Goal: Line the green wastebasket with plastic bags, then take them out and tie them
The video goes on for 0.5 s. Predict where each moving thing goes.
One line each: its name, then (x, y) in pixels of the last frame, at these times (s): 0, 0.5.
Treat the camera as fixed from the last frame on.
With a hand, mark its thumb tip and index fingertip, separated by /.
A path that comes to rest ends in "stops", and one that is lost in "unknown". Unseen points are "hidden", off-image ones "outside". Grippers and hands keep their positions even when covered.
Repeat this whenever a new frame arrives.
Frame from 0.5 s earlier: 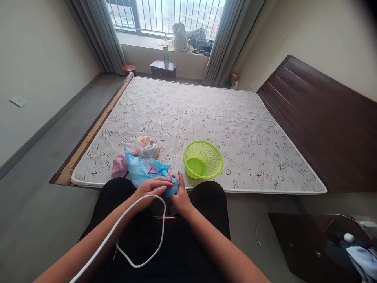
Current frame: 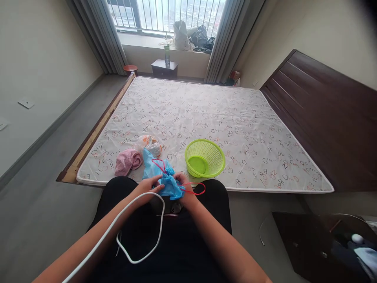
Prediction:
blue bag with red drawstring: (161, 175) (168, 178)
left hand: (164, 184)/(163, 180) (151, 174)/(154, 172)
right hand: (169, 186)/(172, 182) (184, 185)/(179, 181)

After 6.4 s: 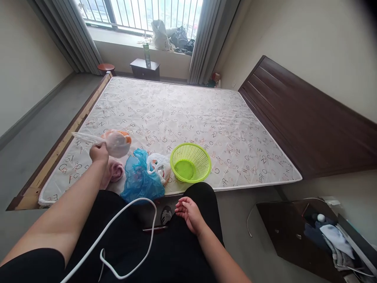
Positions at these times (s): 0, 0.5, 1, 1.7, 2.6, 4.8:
large white bag with orange print: hidden (133, 187) (140, 222) (137, 214) (153, 191) hidden
right hand: (181, 201)/(180, 201) (131, 195)/(131, 178) (157, 183)/(160, 189) (162, 185)/(164, 191) (186, 189)/(189, 174) unknown

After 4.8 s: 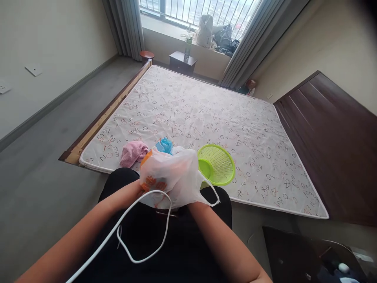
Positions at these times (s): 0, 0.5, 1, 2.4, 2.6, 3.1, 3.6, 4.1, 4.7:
blue bag with red drawstring: (164, 146) (164, 146) (168, 181) (194, 148) (207, 154) (238, 161) (241, 175) (248, 170) (230, 168)
large white bag with orange print: hidden (80, 146) (151, 158) (146, 147) (147, 148) (148, 144) stops
crumpled black bundle: hidden (159, 147) hidden hidden hidden hidden (175, 147) hidden hidden

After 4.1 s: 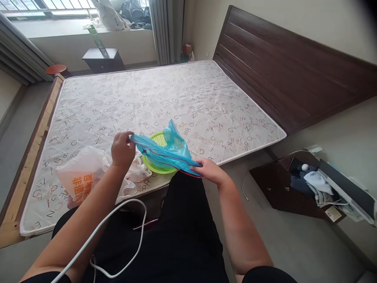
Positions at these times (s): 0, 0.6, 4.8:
green plastic wastebasket: (160, 154) (160, 154) (172, 165)
blue bag with red drawstring: (170, 152) (167, 154) (164, 160)
left hand: (133, 141)/(135, 134) (140, 146)/(142, 145) unknown
right hand: (189, 166)/(189, 168) (189, 153)/(188, 154) (181, 174)/(187, 163)

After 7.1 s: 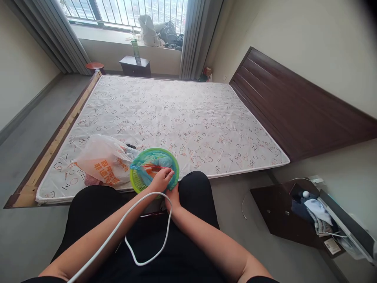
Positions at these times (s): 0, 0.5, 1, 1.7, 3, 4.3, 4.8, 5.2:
green plastic wastebasket: hidden (151, 168) (158, 170) (162, 168) (175, 161) stops
blue bag with red drawstring: (154, 167) (156, 163) (163, 166) (171, 166) (177, 159) (177, 163) (179, 167) (177, 168)
left hand: (173, 171)/(172, 176) (167, 176)/(162, 174) (164, 185)/(159, 182) (167, 189)/(166, 189) (131, 123)/(133, 138) (187, 165)/(190, 158) (184, 153)/(186, 157) (180, 149)/(181, 152)

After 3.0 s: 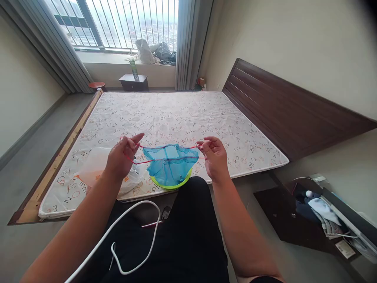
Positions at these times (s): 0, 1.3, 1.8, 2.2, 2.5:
blue bag with red drawstring: (170, 164) (171, 168) (173, 172) (171, 173) (171, 175)
left hand: (128, 135)/(130, 148) (181, 169)/(184, 163) (178, 158)/(180, 162) (174, 155)/(176, 158) (177, 172)/(178, 175)
right hand: (204, 143)/(206, 139) (189, 135)/(193, 139) (197, 139)/(198, 141) (178, 174)/(179, 176) (178, 164)/(172, 158)

